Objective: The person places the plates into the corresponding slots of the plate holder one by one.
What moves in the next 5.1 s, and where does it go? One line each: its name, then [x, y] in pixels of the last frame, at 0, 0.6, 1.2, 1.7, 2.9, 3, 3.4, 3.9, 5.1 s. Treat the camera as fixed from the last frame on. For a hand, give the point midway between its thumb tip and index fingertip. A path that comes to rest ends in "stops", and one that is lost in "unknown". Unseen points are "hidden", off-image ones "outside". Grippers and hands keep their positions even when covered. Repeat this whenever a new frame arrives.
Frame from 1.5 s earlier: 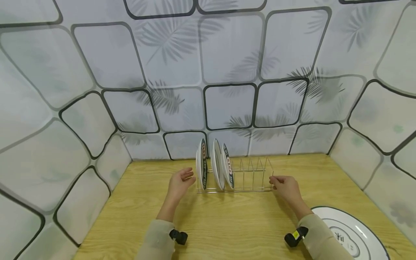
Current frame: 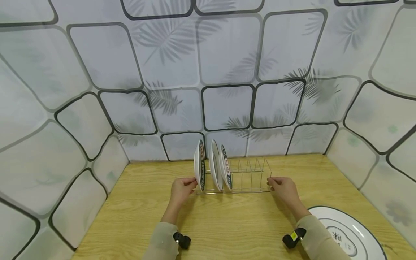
right hand: [268, 180] [267, 182] [272, 185] [279, 185] [292, 204] [293, 205] [298, 211] [296, 218] [301, 228]

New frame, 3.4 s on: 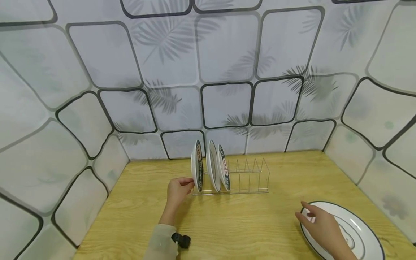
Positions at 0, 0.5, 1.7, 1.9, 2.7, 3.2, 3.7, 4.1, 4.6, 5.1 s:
white plate with thin dark rim and characters: [341, 235] [341, 235] [340, 234] [339, 233] [333, 224] [329, 220] [328, 218] [326, 216] [311, 197] [301, 193]
right hand: [297, 206] [295, 214] [300, 223] [299, 229] [298, 217] [299, 214] [300, 212] [302, 209] [307, 198] [305, 184]

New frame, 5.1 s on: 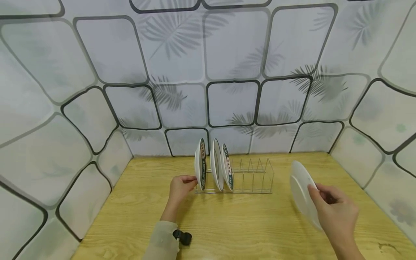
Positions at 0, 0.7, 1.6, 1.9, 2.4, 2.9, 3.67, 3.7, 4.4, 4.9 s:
white plate with thin dark rim and characters: [307, 195] [288, 172] [253, 161] [247, 162] [244, 165] [242, 166] [239, 164] stops
right hand: [311, 187] [296, 165] [260, 153] [255, 152] [249, 154] [246, 156] [239, 157] [238, 157] [234, 160] [245, 157]

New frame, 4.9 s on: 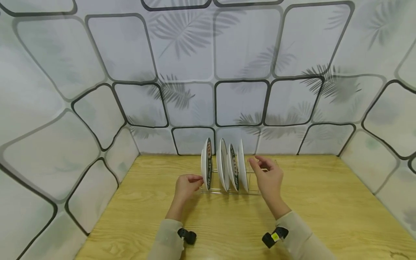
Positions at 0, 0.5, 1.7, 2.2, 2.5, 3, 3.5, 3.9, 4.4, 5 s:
metal wire plate rack: [242, 180] [242, 180] [243, 180] [242, 183] [240, 184] [240, 188] [239, 191] stops
white plate with thin dark rim and characters: [243, 165] [243, 165] [242, 166] [242, 168] [240, 169] [239, 173] stops
small plate with green patterned rim: [233, 167] [233, 167] [233, 167] [231, 169] [230, 171] [228, 172] stops
left hand: [203, 180] [203, 179] [202, 179] [200, 178] [199, 178] [197, 178] [194, 179] [193, 188] [203, 200] [246, 217]
right hand: [252, 158] [280, 161] [280, 173] [279, 177] [277, 181] [276, 187] [274, 191] [273, 189] [277, 186] [280, 181]

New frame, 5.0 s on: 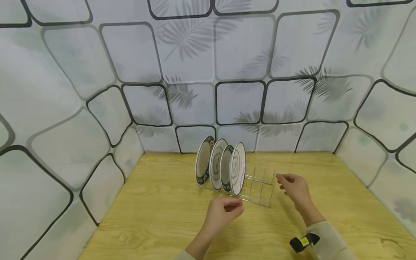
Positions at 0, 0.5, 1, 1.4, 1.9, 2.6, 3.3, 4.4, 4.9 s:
large plate with dark patterned rim: [204, 160] [204, 160] [204, 160] [204, 160] [204, 160] [205, 160] [201, 161] [207, 153] [206, 152]
left hand: [244, 205] [256, 195] [257, 189] [257, 187] [255, 183] [253, 186] [248, 189] [248, 188] [243, 188]
right hand: [277, 174] [276, 170] [275, 170] [274, 169] [274, 169] [274, 170] [272, 177] [276, 186] [272, 191]

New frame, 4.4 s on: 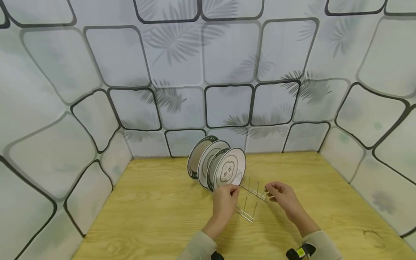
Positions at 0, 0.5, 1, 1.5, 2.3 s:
metal wire plate rack: [231, 191] [229, 193] [230, 195] [231, 196] [224, 197]
small plate with green patterned rim: [214, 168] [212, 167] [217, 158] [222, 153] [222, 153]
large plate with dark patterned rim: [198, 156] [197, 155] [204, 147] [218, 139] [221, 139]
white plate with ring pattern: [207, 161] [205, 160] [211, 152] [221, 146] [222, 146]
left hand: [239, 189] [234, 190] [229, 190] [222, 189] [215, 191]
right hand: [265, 186] [262, 191] [259, 199] [249, 208] [239, 214]

